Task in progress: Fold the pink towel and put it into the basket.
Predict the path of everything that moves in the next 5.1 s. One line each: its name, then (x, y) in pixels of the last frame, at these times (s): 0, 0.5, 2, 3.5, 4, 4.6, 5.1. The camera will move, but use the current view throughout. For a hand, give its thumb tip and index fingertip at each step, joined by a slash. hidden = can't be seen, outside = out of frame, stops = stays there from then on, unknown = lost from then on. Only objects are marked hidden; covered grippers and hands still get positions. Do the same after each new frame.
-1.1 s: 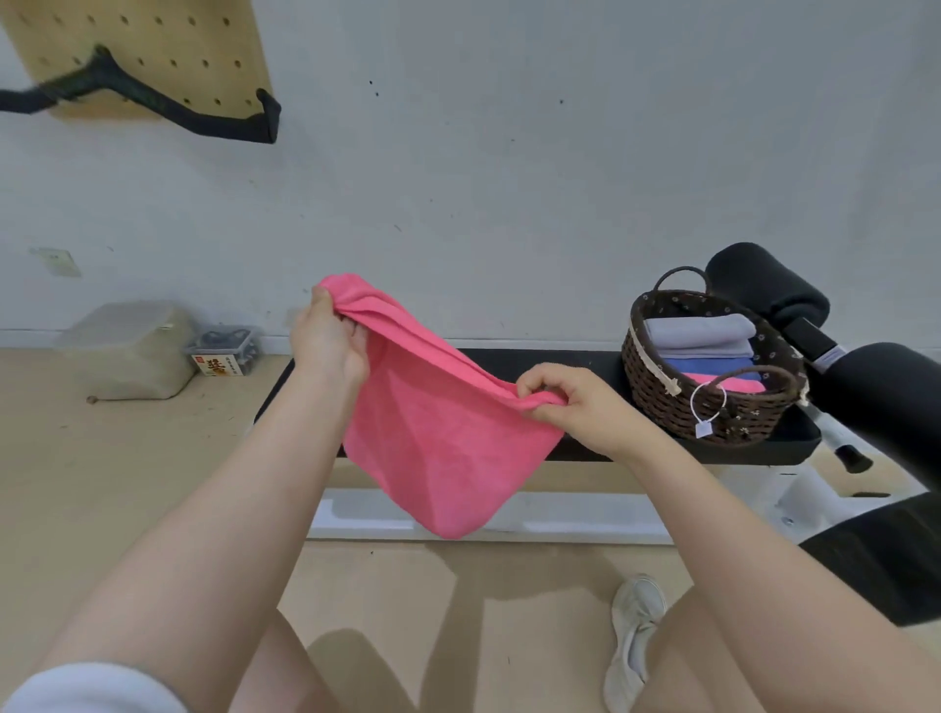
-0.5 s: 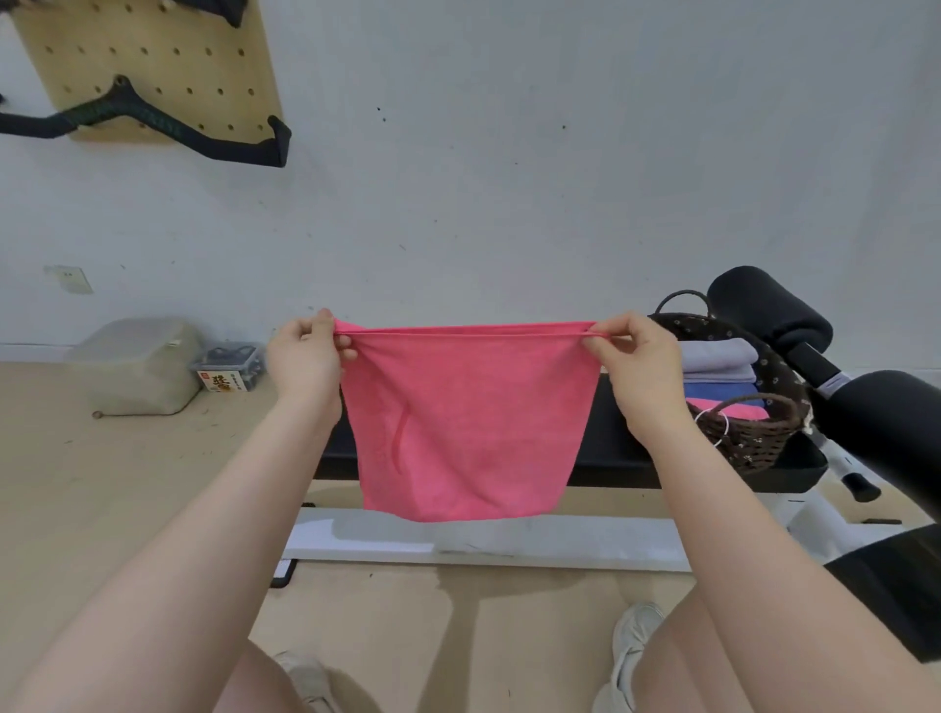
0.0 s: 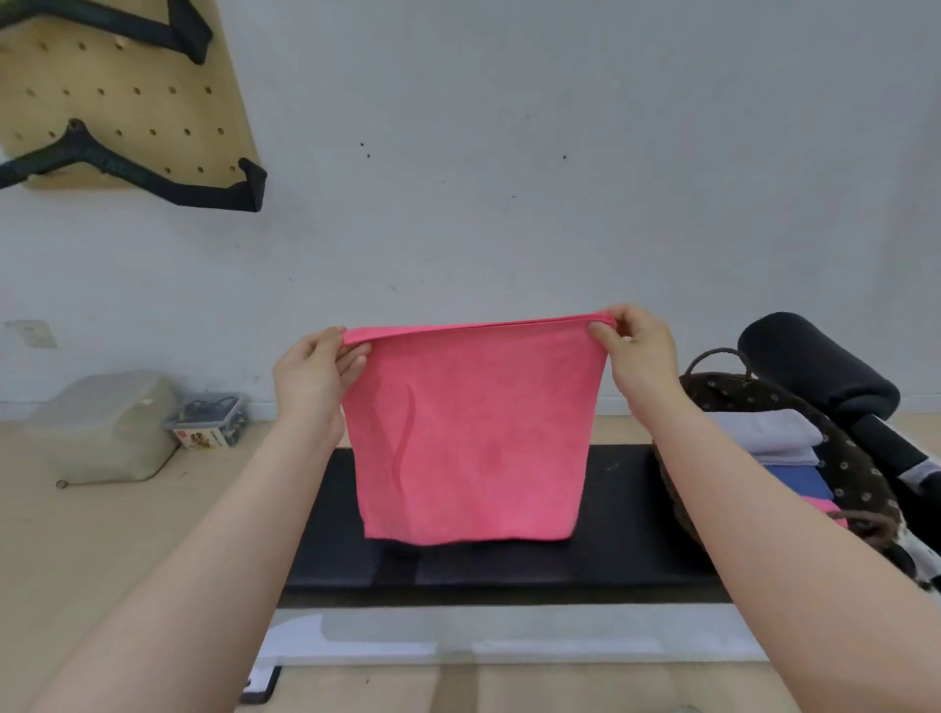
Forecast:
pink towel: (473, 431) (511, 467) (521, 515) (524, 512) (525, 526) (490, 529) (458, 529)
left hand: (339, 331)/(348, 327) (409, 478)/(409, 474) (430, 446)/(429, 458) (440, 496)/(435, 473) (476, 536)/(473, 493) (472, 507)/(477, 479) (433, 515)/(409, 471)
right hand: (595, 324)/(589, 320) (608, 458)/(606, 462) (626, 472)/(617, 482) (614, 519)/(632, 523) (594, 504)/(608, 514) (501, 487)/(490, 468) (478, 513)/(469, 486)

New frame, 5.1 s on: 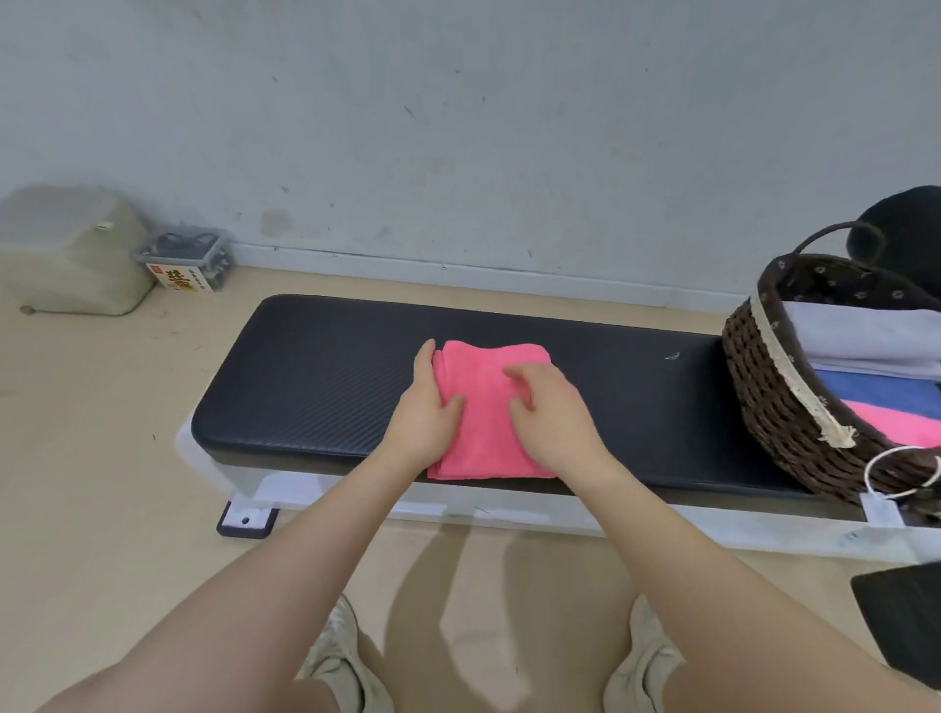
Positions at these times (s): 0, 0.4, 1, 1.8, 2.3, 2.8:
pink towel: (488, 410) (498, 410) (521, 409) (465, 416) (554, 414) (877, 324)
left hand: (458, 391)/(430, 336) (481, 412)/(475, 369) (532, 461)/(514, 364) (454, 372)/(441, 337) (522, 432)/(535, 378) (852, 301)/(800, 275)
right hand: (517, 395)/(505, 362) (516, 414)/(551, 368) (542, 388)/(541, 353) (463, 423)/(504, 395) (580, 410)/(559, 366) (930, 316)/(907, 301)

